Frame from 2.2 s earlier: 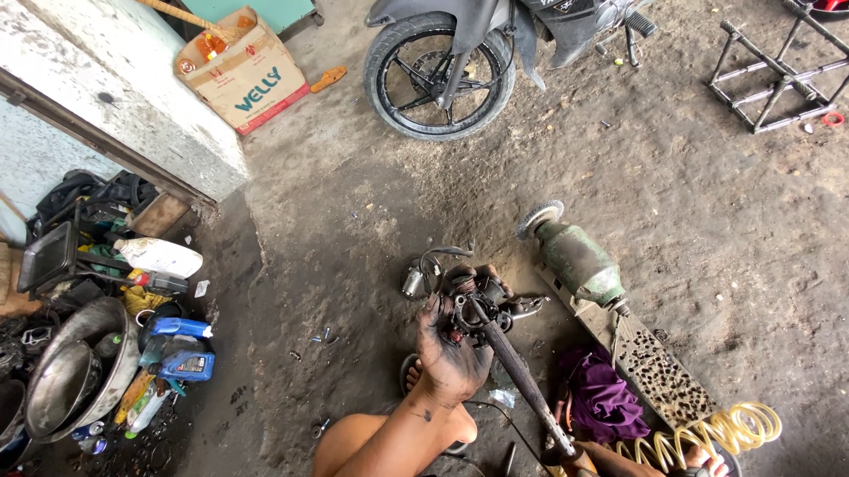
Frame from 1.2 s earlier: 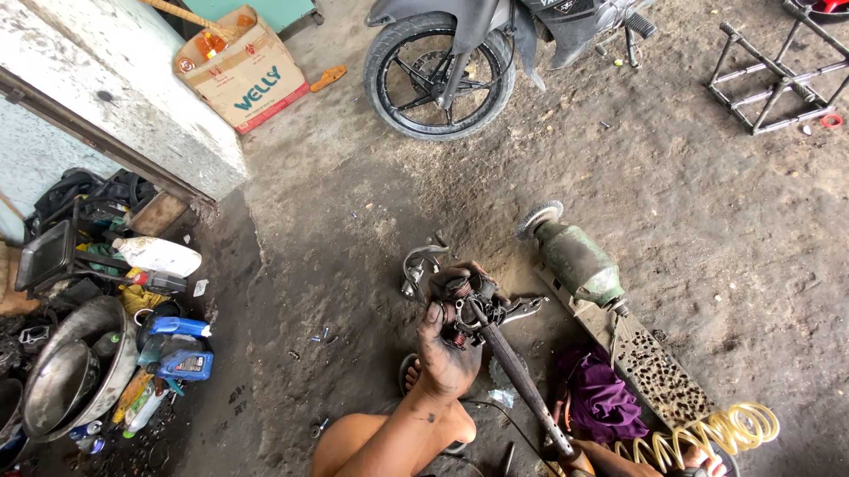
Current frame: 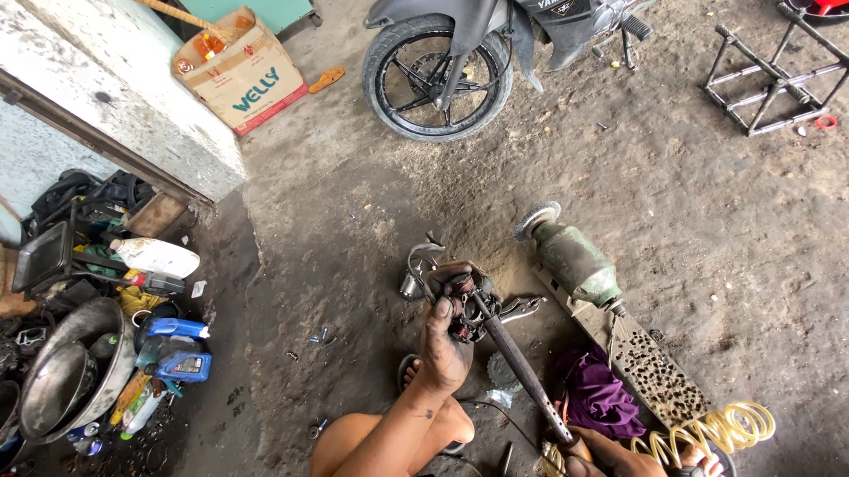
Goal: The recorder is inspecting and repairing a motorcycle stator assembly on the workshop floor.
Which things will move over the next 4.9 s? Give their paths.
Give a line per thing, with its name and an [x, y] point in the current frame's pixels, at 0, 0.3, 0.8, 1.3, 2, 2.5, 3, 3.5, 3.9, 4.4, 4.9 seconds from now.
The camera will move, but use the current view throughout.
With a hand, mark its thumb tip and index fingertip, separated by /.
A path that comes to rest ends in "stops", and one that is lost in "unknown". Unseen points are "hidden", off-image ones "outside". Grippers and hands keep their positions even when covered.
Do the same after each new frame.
motorcycle stator assembly: [466, 302] [466, 303] [466, 301] [468, 300] [474, 306] [471, 311] [468, 311] [466, 313] [466, 320] stops
left hand: [445, 304]/[464, 276] [445, 298]/[470, 269] [449, 299]/[470, 270] [453, 293]/[473, 271] [460, 286]/[472, 274] [464, 281]/[470, 283] [460, 281]/[469, 280] [458, 286]/[469, 279] stops
right hand: [568, 460]/[568, 432] [578, 462]/[570, 440] [581, 455]/[570, 439] [585, 447]/[567, 437] [599, 438]/[575, 425] [590, 443]/[589, 445] [579, 449]/[575, 436] [566, 453]/[587, 406] [559, 451]/[570, 418] [563, 443]/[573, 427] [569, 442]/[582, 398]

